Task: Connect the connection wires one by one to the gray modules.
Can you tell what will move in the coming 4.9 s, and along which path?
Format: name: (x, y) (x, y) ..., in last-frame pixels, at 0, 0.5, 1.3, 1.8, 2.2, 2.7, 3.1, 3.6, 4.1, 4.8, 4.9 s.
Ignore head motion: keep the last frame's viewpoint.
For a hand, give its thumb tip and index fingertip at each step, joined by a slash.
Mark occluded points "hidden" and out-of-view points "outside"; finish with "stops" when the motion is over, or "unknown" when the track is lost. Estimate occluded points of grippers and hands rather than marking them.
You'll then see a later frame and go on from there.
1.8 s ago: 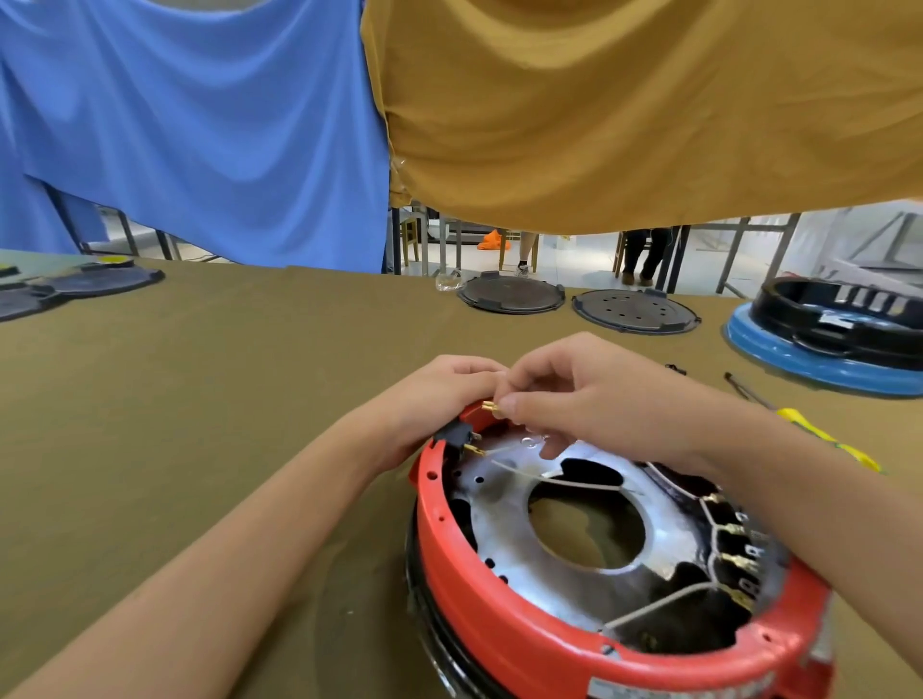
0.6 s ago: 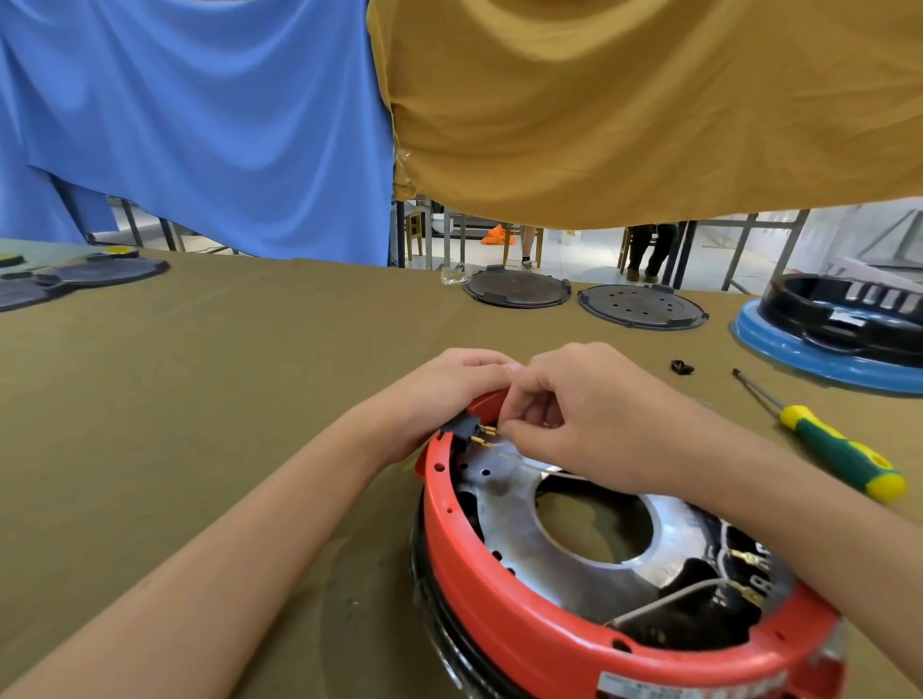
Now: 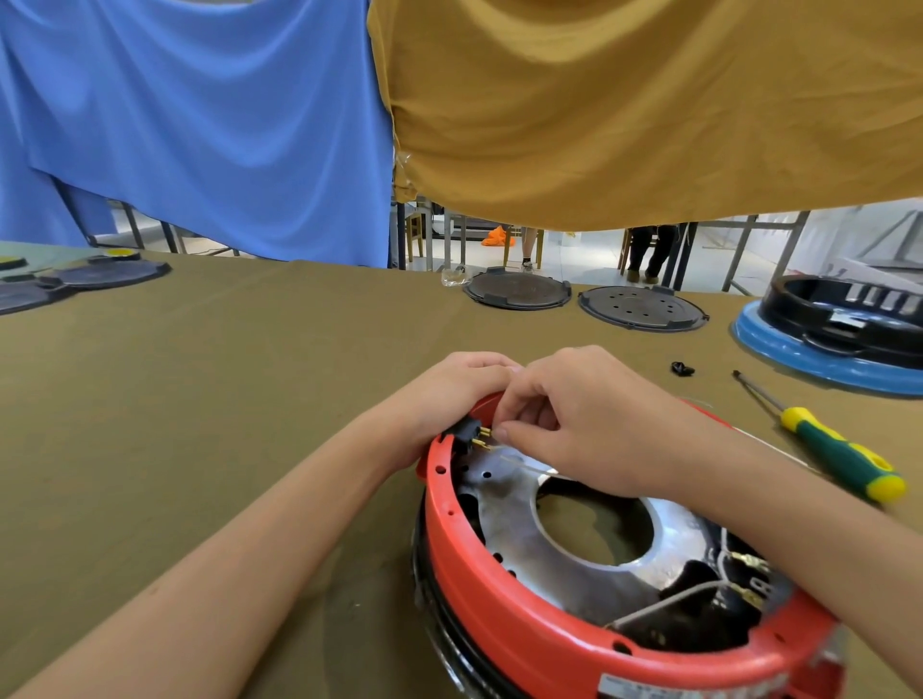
round red and black appliance housing: (620, 552) (621, 549) (500, 487) (531, 521) (590, 554) (614, 566) (617, 567) (617, 571) (614, 576) (617, 580) (605, 569)
white wire with brass terminals: (487, 432) (492, 432) (558, 356) (551, 394) (545, 424) (576, 450) (569, 468) (557, 475) (557, 484) (565, 471) (570, 455)
left hand: (518, 380)/(536, 394) (522, 377)/(543, 392) (407, 385)/(439, 327) (460, 370)/(472, 362) (493, 391)/(482, 402) (489, 406)/(476, 412) (491, 407)/(478, 411) (493, 409)/(477, 413) (494, 411)/(478, 417) (487, 434)/(484, 424) (491, 412)/(495, 409)
right hand: (495, 426)/(492, 445) (505, 422)/(501, 441) (567, 365)/(565, 370) (575, 391)/(582, 401) (552, 416)/(555, 426) (546, 422)/(558, 450) (536, 424)/(537, 446) (542, 442)/(545, 477) (525, 452)/(521, 477) (532, 444)/(531, 468) (546, 421)/(542, 441)

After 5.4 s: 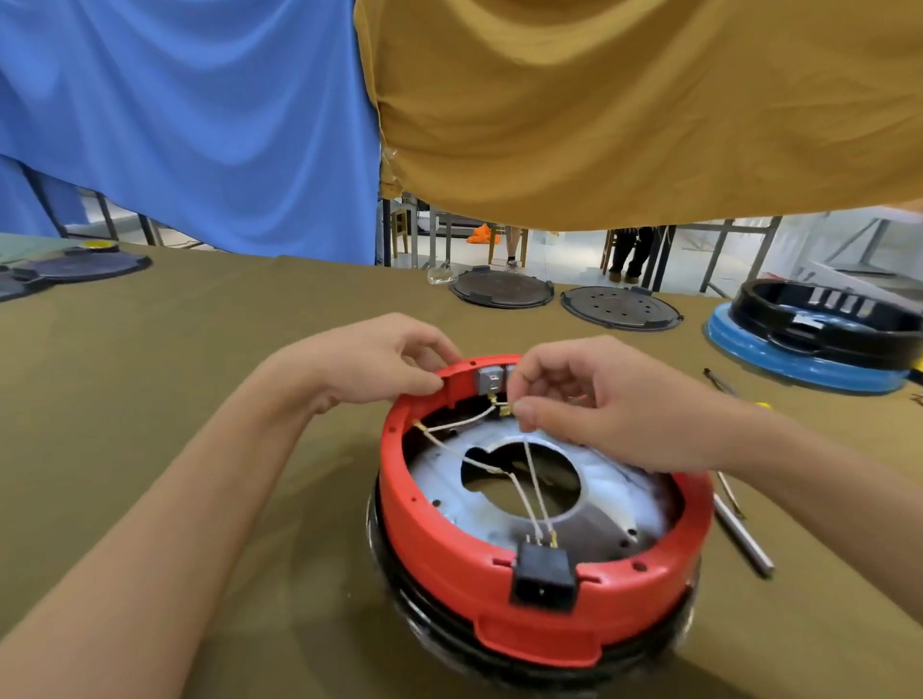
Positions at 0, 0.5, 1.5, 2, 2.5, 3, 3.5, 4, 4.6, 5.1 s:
white wire with brass terminals: (506, 409) (515, 444) (516, 460) (520, 458) (518, 455) (467, 464) (464, 447) (502, 442) (497, 442) (458, 473)
left hand: (437, 385)/(463, 374) (450, 376)/(475, 358) (465, 366)/(487, 357) (468, 368)/(490, 356) (474, 367)/(491, 355) (473, 366)/(490, 356) (473, 372)/(489, 357) (475, 369)/(490, 354) (477, 368)/(490, 355) (459, 376)/(484, 360)
right hand: (514, 409)/(512, 415) (462, 466)/(466, 471) (460, 467)/(460, 471) (455, 464)/(455, 471) (452, 471)/(448, 479) (464, 463)/(455, 472) (467, 446)/(461, 448) (460, 467)/(457, 471) (447, 473)/(447, 478) (564, 321)/(552, 320)

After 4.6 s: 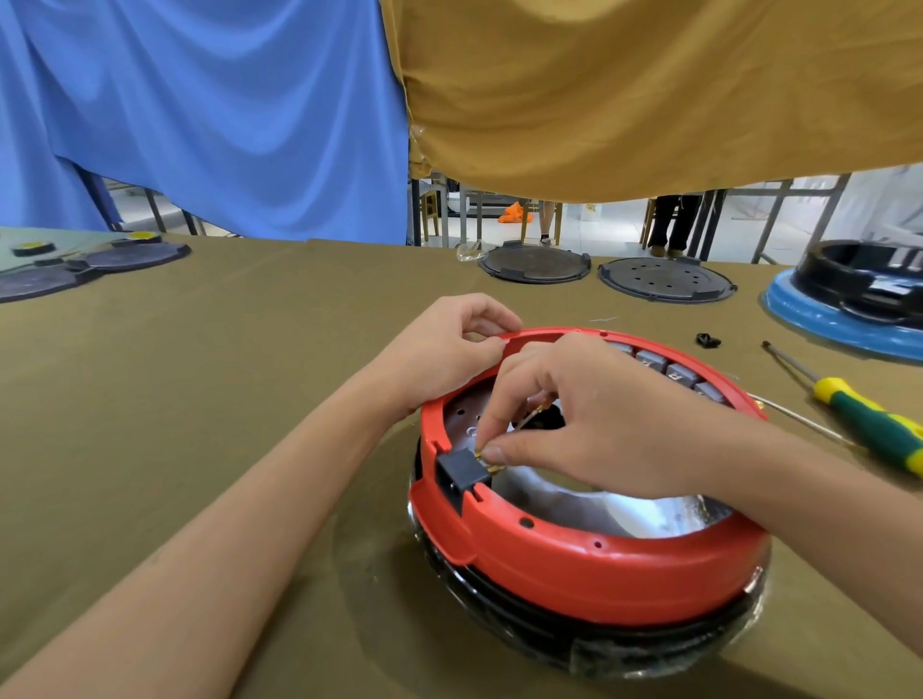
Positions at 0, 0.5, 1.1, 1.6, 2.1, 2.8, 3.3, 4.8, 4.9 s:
round red and black appliance housing: (591, 490) (584, 488) (490, 480) (504, 489) (505, 497) (535, 501) (537, 496) (545, 500) (545, 500)
white wire with brass terminals: (528, 418) (616, 537) stops
white wire with brass terminals: (800, 418) (800, 418) (800, 418) (776, 405) (678, 285) (605, 364) (598, 401) (613, 411) (624, 426)
left hand: (507, 343)/(521, 329) (488, 351)/(515, 334) (451, 349)/(497, 338) (497, 350)/(511, 356) (478, 357)/(498, 360) (494, 350)/(480, 360) (554, 305)/(550, 303) (507, 349)/(522, 348) (503, 348)/(518, 347)
right hand: (475, 453)/(475, 458) (604, 287)/(590, 285) (673, 328)/(656, 326) (720, 386)/(729, 387) (676, 285)/(649, 286) (565, 314)/(548, 306) (540, 337)/(533, 327) (547, 337)/(556, 339) (551, 350)/(561, 360)

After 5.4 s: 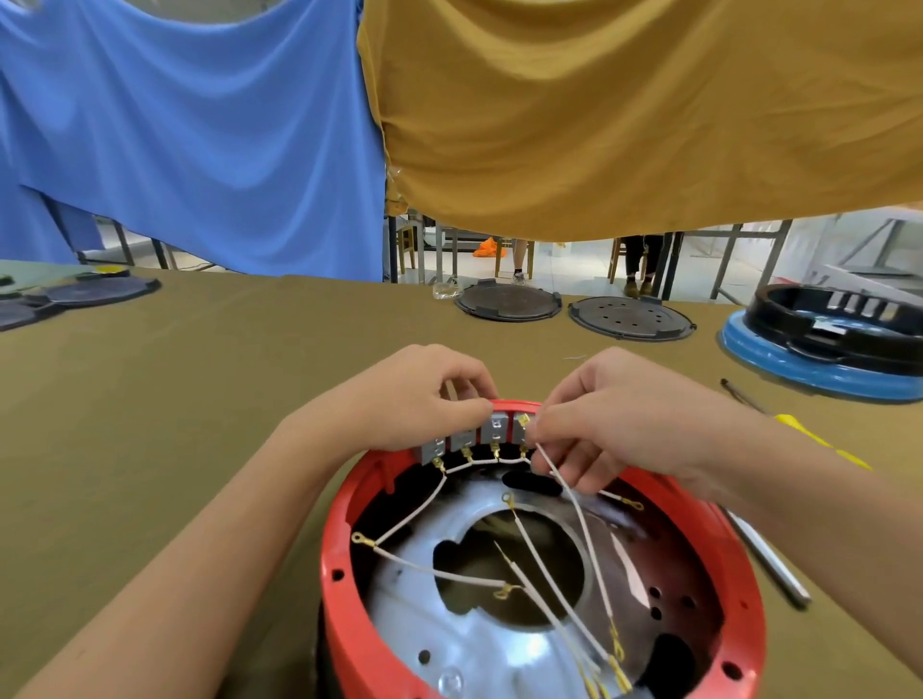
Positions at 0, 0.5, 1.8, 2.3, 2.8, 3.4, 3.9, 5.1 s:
round red and black appliance housing: (541, 569) (567, 556) (565, 560) (566, 561) (568, 563) (556, 560) (538, 550) (549, 564)
white wire with brass terminals: (584, 526) (570, 530) (542, 514) (573, 514) (561, 520) (570, 521) stops
white wire with brass terminals: (653, 416) (653, 416) (653, 416) (653, 416) (653, 416) (653, 416) (653, 416) (630, 338)
left hand: (492, 403)/(501, 409) (492, 397)/(491, 401) (495, 399)/(490, 405) (499, 403)/(494, 408) (499, 401)/(494, 405) (496, 395)/(498, 403) (502, 409)/(513, 393) (511, 412)/(526, 392)
right hand: (525, 435)/(529, 456) (534, 444)/(536, 471) (525, 434)/(520, 458) (530, 444)/(539, 457) (523, 445)/(549, 466) (570, 367)/(582, 399) (677, 360)/(658, 375) (648, 346)/(638, 346)

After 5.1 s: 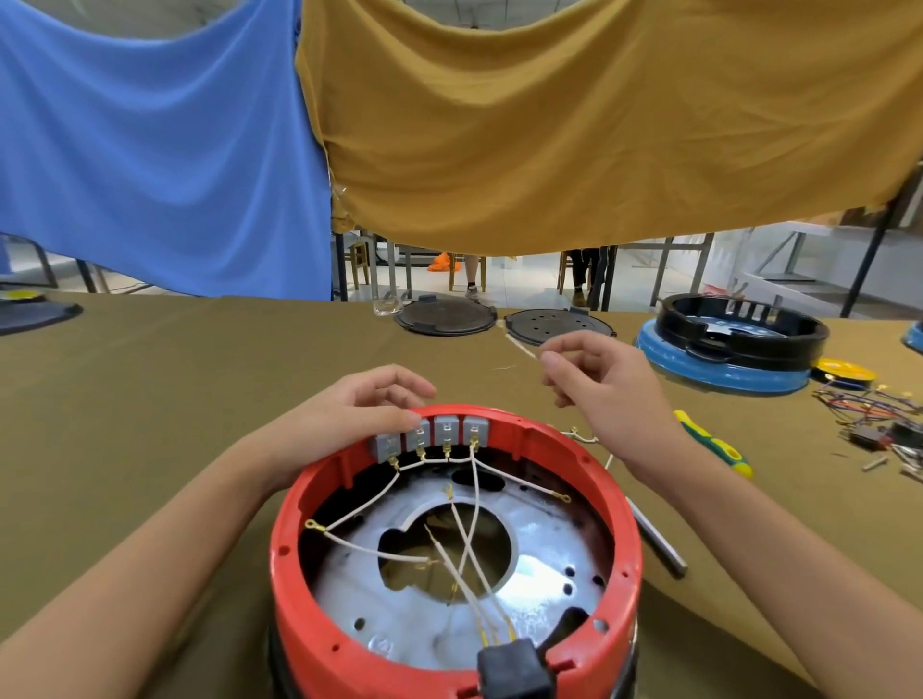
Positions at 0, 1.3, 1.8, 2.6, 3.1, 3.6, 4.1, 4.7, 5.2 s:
round red and black appliance housing: (456, 559) (461, 565) (461, 565) (465, 563) (465, 567) (460, 568) (416, 575) stops
white wire with brass terminals: (525, 349) (463, 421) (449, 412) (461, 408) (446, 399) (434, 406) (401, 424) (406, 414) (405, 413)
left hand: (422, 422)/(438, 403) (450, 436)/(457, 438) (455, 415)/(457, 415) (432, 429)/(446, 411) (458, 413)/(449, 409) (437, 411)/(450, 414) (435, 433)/(441, 443) (448, 416)/(448, 429) (448, 424)/(446, 432)
right hand: (545, 355)/(536, 355) (473, 401)/(468, 418) (478, 391)/(463, 396) (482, 399)/(475, 395) (454, 389)/(447, 404) (493, 420)/(469, 403) (468, 406)/(452, 398) (451, 424)/(448, 421) (455, 420)/(449, 421)

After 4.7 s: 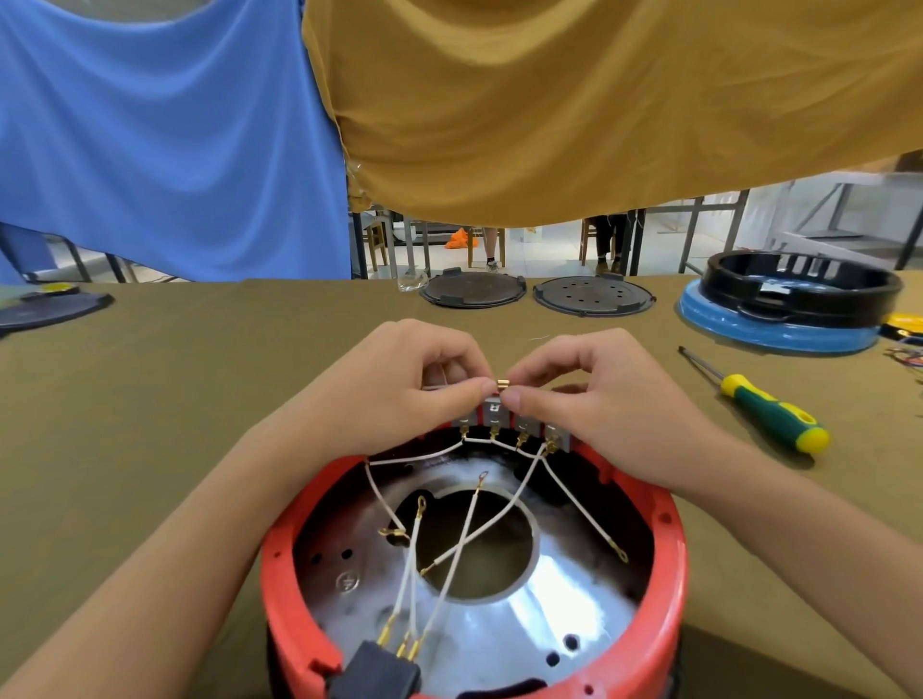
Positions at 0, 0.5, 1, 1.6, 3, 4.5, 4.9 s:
round red and black appliance housing: (473, 555) (473, 555) (473, 555) (468, 553) (431, 561) (437, 555) (491, 554)
white wire with brass terminals: (450, 385) (448, 384) (455, 383) (455, 401) (521, 466) (499, 463) (499, 463)
left hand: (496, 386)/(497, 399) (496, 394)/(494, 403) (498, 395)/(498, 398) (491, 419)/(484, 426) (505, 446)/(494, 459) (468, 401)/(468, 404) (477, 403)/(494, 396)
right hand: (500, 394)/(496, 391) (503, 390)/(497, 391) (498, 393)/(495, 400) (525, 397)/(503, 379) (529, 415)/(492, 418) (507, 403)/(510, 391) (530, 423)/(507, 395)

